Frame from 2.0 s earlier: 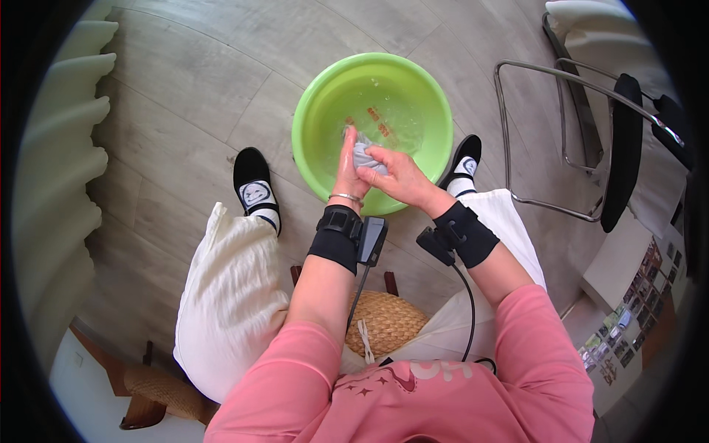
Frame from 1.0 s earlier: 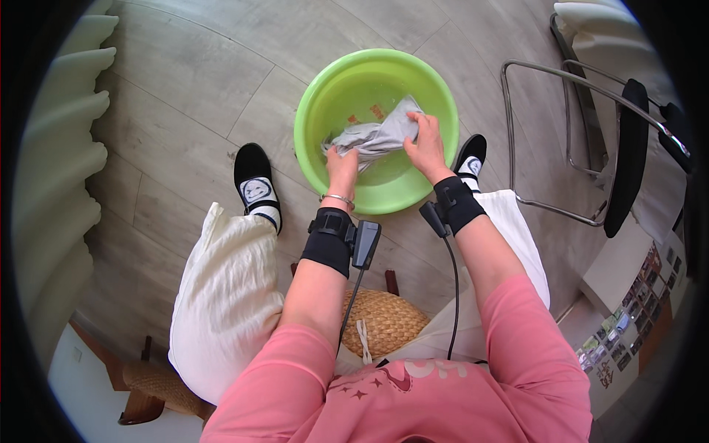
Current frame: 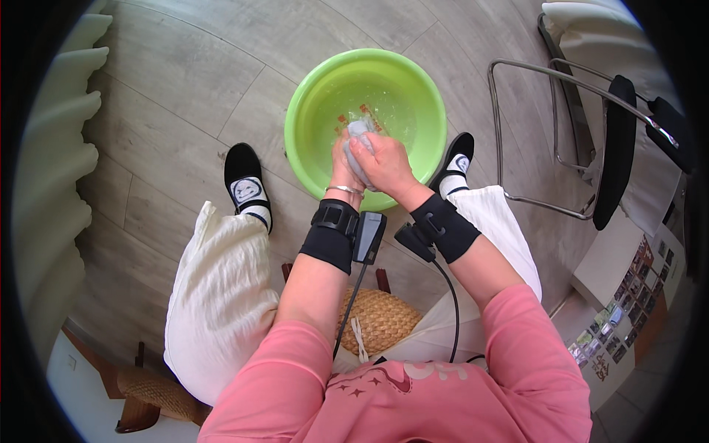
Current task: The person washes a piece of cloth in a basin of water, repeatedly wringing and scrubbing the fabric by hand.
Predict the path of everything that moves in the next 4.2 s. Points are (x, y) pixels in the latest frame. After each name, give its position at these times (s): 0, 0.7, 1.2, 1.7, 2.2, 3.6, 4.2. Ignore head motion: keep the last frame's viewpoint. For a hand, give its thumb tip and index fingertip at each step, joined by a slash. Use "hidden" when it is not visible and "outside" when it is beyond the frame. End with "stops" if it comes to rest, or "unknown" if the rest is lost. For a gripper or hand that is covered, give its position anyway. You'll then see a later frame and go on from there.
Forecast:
light grey cloth: (358, 145) (368, 139) (377, 134) (369, 151) (384, 148) (357, 146) (368, 135)
left hand: (349, 129)/(363, 132) (340, 150)/(322, 147) (354, 141)/(335, 137) (356, 128)/(367, 130) (363, 129)/(371, 132) (354, 129)/(363, 129) (340, 151)/(325, 136)
right hand: (352, 144)/(361, 151) (391, 134)/(400, 125) (374, 146)/(382, 137) (361, 158)/(367, 167) (388, 121)/(394, 131) (356, 145)/(363, 155) (400, 133)/(406, 114)

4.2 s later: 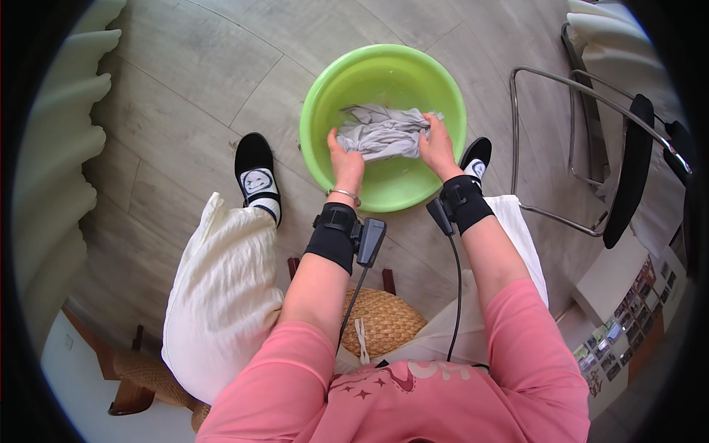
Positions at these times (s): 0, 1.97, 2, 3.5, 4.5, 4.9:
light grey cloth: (384, 133) (378, 128) (377, 127) (390, 146) (370, 148) (365, 148)
left hand: (355, 148)/(341, 131) (364, 149)/(350, 134) (366, 146)/(354, 135) (365, 137)/(360, 140) (367, 148)/(365, 142) (363, 149)/(356, 140)
right hand: (418, 133)/(425, 114) (398, 140)/(409, 126) (394, 143)/(404, 130) (416, 136)/(421, 141) (399, 170)/(403, 156) (575, 115)/(588, 93)

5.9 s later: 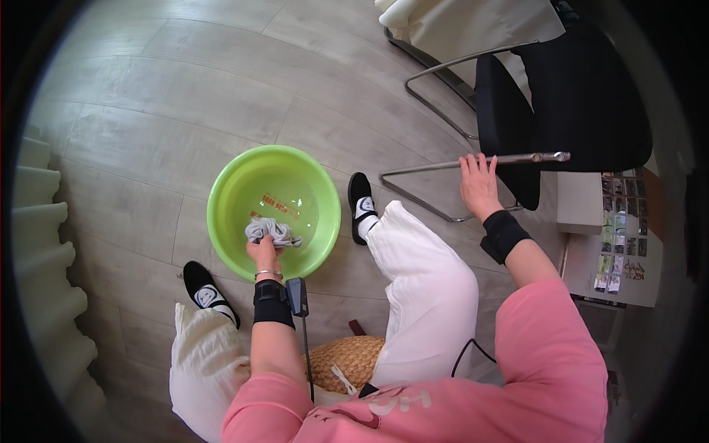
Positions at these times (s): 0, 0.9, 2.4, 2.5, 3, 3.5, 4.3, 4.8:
light grey cloth: (270, 231) (269, 225) (269, 224) (266, 226) (274, 219) (274, 220) (287, 224) (287, 228)
black chair with chrome frame: (512, 122) (522, 151) (533, 160) (531, 157) (540, 160) (535, 159) (529, 151) (530, 144)
left hand: (270, 235)/(262, 230) (270, 227)/(262, 223) (269, 229)/(262, 223) (267, 230)/(261, 223) (270, 224)/(265, 217) (272, 225)/(267, 217) (285, 228)/(280, 220) (284, 234)/(281, 225)
right hand: (468, 180)/(466, 160) (638, 155)/(644, 173) (618, 191)/(644, 182) (617, 187)/(639, 172) (577, 175)/(595, 163) (616, 144)/(632, 146) (639, 168)/(638, 171) (625, 145)/(636, 154)

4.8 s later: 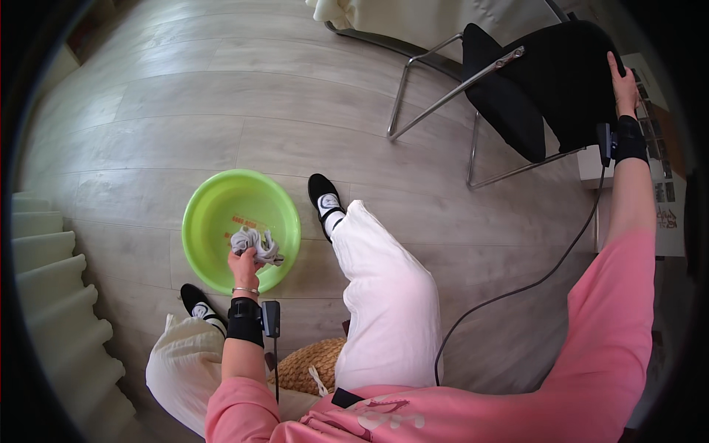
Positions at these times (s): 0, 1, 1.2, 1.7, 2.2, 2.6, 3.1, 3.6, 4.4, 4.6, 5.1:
light grey cloth: (255, 244) (242, 253) (247, 255) (248, 243) (251, 243) (258, 241) (248, 239) (262, 226) (249, 235) (254, 233) (250, 238)
black chair with chrome frame: (505, 94) (492, 83) stops
left hand: (252, 249)/(249, 242) (245, 252)/(241, 246) (241, 258)/(239, 253) (232, 249)/(238, 250) (239, 251)/(240, 258) (231, 246)/(237, 246) (214, 243)/(223, 245) (248, 253)/(238, 251) (264, 259)/(265, 261) (272, 254)/(277, 258) (249, 243)/(260, 244)
right hand: (607, 56)/(625, 66) (549, 51)/(560, 43) (348, 156)/(345, 137) (264, 235)/(273, 244) (278, 223)/(287, 224) (279, 225)/(279, 233) (265, 216)/(270, 219) (285, 228)/(295, 220) (264, 249)/(275, 247) (272, 241)/(282, 245) (252, 230)/(255, 236)

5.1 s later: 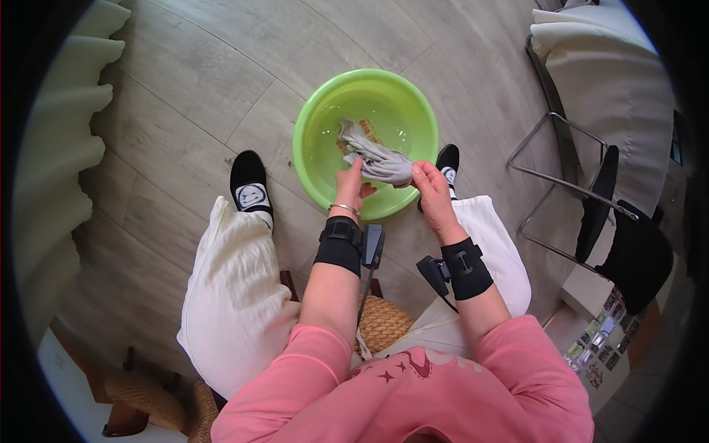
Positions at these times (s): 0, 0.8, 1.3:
light grey cloth: (378, 158) (364, 148) (369, 144)
left hand: (359, 157)/(362, 162) (334, 175)/(327, 162) (356, 161)/(338, 152)
right hand: (413, 167)/(405, 171) (400, 156)/(404, 148) (380, 161)/(386, 146)

